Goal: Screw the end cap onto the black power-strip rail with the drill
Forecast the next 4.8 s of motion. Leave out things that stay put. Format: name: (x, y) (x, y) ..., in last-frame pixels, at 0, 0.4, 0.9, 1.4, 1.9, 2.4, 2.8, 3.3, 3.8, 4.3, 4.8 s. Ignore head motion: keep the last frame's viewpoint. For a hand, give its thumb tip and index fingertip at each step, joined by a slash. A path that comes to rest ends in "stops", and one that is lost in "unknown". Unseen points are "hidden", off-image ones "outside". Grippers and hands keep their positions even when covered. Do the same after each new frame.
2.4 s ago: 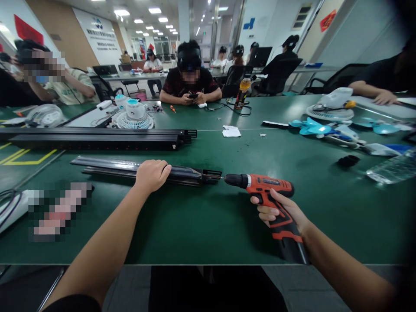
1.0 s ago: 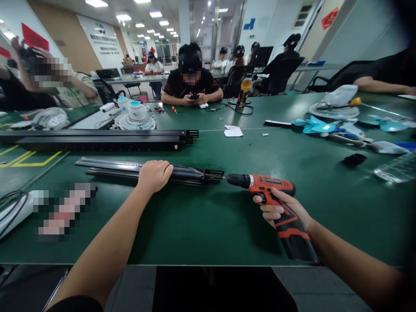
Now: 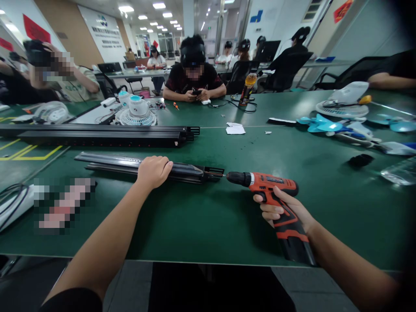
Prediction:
orange and black cordless drill: (274, 198) (274, 199) (275, 199) (274, 200) (273, 199) (267, 190) (263, 191) (261, 192) (262, 192) (265, 196) (265, 197)
black power-strip rail: (151, 168) (149, 168) (150, 167) (149, 167) (147, 166) (144, 166) (143, 166) (143, 166) (143, 167) stops
left hand: (170, 162)/(166, 169) (170, 162)/(165, 169) (170, 162)/(165, 168) (170, 162)/(165, 168) (170, 161)/(165, 168) (165, 159)/(161, 167) (164, 159)/(160, 167) (162, 159)/(158, 166) (161, 160)/(157, 168) (162, 162)/(159, 167) (176, 163)/(177, 161)
right hand: (271, 188)/(262, 197) (272, 189)/(262, 199) (276, 187)/(260, 197) (271, 191)/(259, 199) (268, 193)/(258, 198) (260, 177)/(251, 184) (259, 180)/(246, 187) (256, 181)/(242, 184) (260, 184)/(241, 191) (261, 186)/(248, 197) (260, 187)/(249, 198)

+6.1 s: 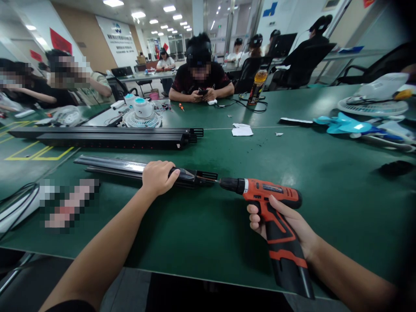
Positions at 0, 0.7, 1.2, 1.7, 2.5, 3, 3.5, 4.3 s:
right hand: (265, 198)/(255, 206) (277, 206)/(250, 198) (273, 203)/(243, 203) (273, 197)/(248, 206) (271, 197)/(242, 204) (269, 192)/(250, 207) (267, 195)/(248, 208) (265, 199)/(245, 206)

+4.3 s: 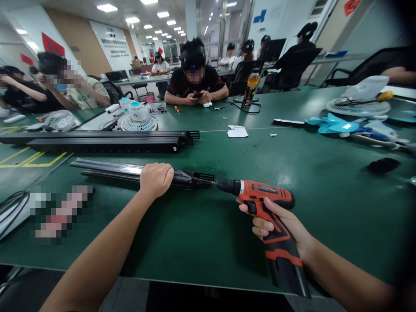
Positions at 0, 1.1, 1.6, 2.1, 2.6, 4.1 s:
right hand: (262, 200)/(243, 208) (258, 198)/(244, 210) (255, 198)/(239, 207) (256, 198)/(240, 208) (260, 200)/(240, 208) (262, 198)/(251, 212)

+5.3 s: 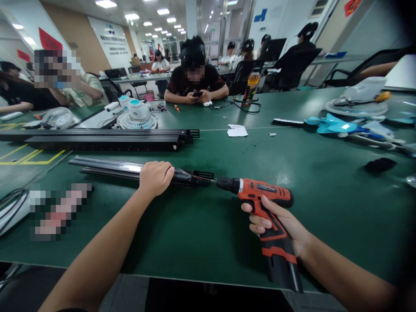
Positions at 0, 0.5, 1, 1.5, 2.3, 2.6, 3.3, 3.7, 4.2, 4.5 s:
left hand: (172, 167)/(169, 173) (172, 167)/(169, 173) (172, 167)/(170, 172) (172, 167)/(170, 173) (172, 167)/(170, 172) (172, 167)/(171, 171) (178, 178)/(174, 165) stops
right hand: (259, 197)/(250, 210) (260, 197)/(249, 210) (260, 196)/(249, 210) (259, 197)/(250, 208) (259, 196)/(249, 208) (260, 195)/(250, 208) (258, 196)/(242, 203) stops

